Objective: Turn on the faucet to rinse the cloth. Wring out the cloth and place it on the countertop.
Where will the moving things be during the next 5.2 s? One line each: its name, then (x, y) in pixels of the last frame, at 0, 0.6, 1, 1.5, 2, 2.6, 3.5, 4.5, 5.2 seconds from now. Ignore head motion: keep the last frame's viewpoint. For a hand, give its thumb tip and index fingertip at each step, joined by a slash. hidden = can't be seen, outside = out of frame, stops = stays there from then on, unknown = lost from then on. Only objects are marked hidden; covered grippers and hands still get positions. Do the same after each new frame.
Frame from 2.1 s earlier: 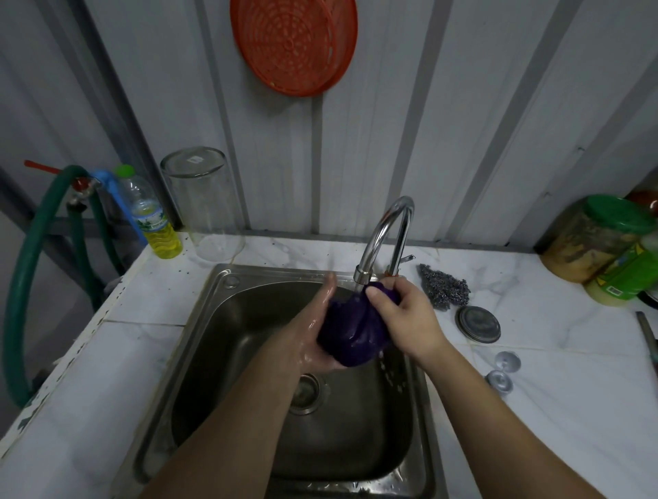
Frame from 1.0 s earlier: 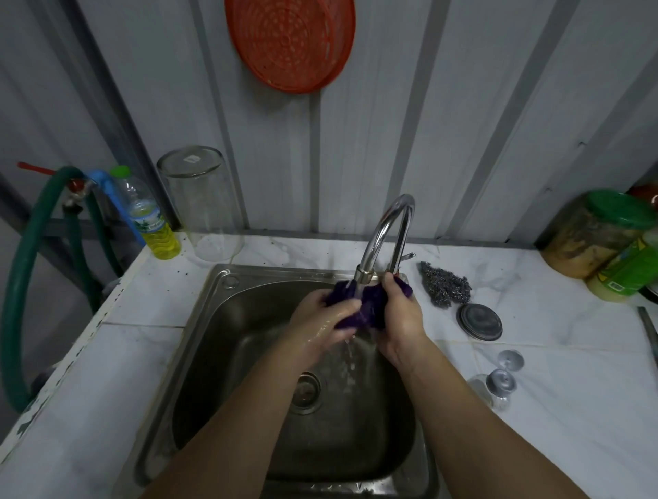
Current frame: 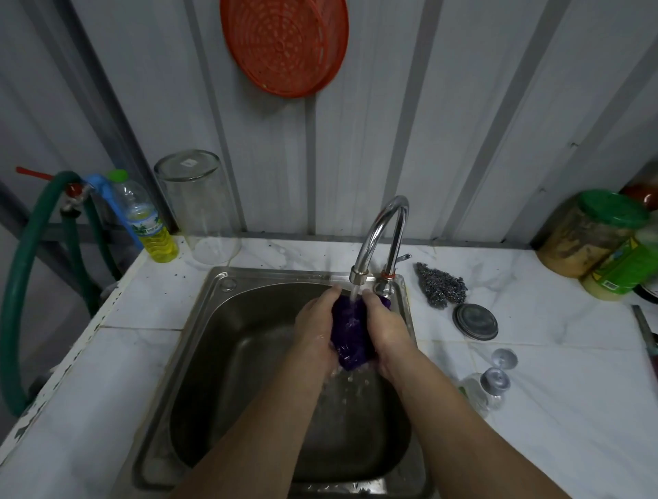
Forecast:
purple cloth: (352, 330) (362, 331) (363, 320) (366, 318) (351, 322) (339, 346) (343, 346) (337, 333) (329, 338)
left hand: (346, 291)/(349, 296) (347, 306)/(345, 301) (348, 296)/(344, 291) (350, 295)/(345, 291) (333, 299)/(328, 297) (352, 334)/(343, 337) (372, 341)/(360, 363) (318, 299)/(327, 316) (324, 302)/(324, 311)
right hand: (360, 296)/(350, 311) (424, 251)/(423, 251) (410, 252)/(403, 254) (410, 216)/(385, 247) (414, 264)/(405, 277) (333, 323)/(331, 315) (326, 309)/(340, 304) (354, 304)/(357, 294) (325, 320)/(310, 326)

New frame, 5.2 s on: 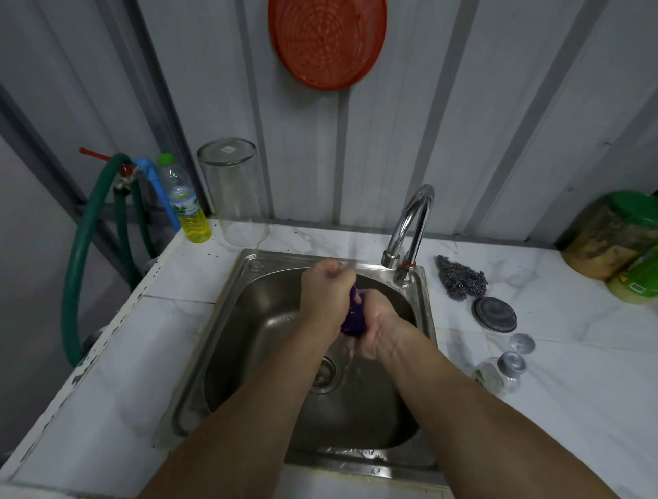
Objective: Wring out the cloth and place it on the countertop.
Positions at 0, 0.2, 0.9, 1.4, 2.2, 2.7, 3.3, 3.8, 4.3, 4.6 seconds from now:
purple cloth: (354, 314) (353, 315) (356, 320) (361, 323) (360, 323) (355, 319) (327, 315) (340, 322) (341, 323) (345, 330)
left hand: (351, 279)/(351, 286) (349, 279)/(347, 279) (366, 314)/(376, 351) (380, 357)/(367, 355) (366, 339)/(352, 328) (347, 318)/(340, 317) (305, 279)/(318, 283) (322, 291)/(335, 280) (322, 281)/(337, 285) (332, 299)/(327, 274)
right hand: (349, 298)/(335, 303) (357, 294)/(348, 302) (372, 275)/(349, 270) (347, 284)/(344, 291) (370, 283)/(357, 298) (368, 309)/(366, 294) (353, 323)/(348, 314) (339, 321)/(342, 315) (338, 317)/(350, 317) (351, 321)/(349, 314)

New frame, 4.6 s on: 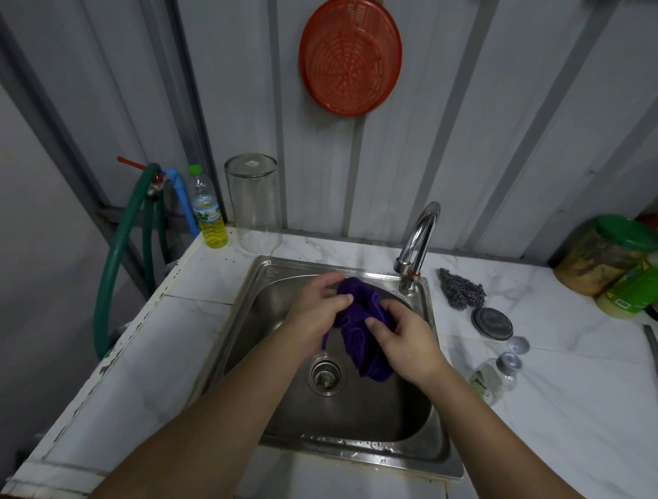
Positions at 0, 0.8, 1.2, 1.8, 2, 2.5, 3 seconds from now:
purple cloth: (361, 327) (369, 331) (364, 340) (391, 364) (428, 399) (517, 489) (503, 491)
left hand: (349, 299)/(344, 278) (359, 324)/(360, 308) (365, 314)/(361, 293) (376, 333)/(377, 325) (414, 361)/(417, 353) (494, 453)/(495, 445) (483, 449)/(472, 439)
right hand: (367, 319)/(366, 313) (373, 336)/(374, 314) (371, 308)/(363, 308) (405, 355)/(410, 335) (449, 388)/(450, 372) (534, 471)/(535, 467) (511, 468)/(520, 473)

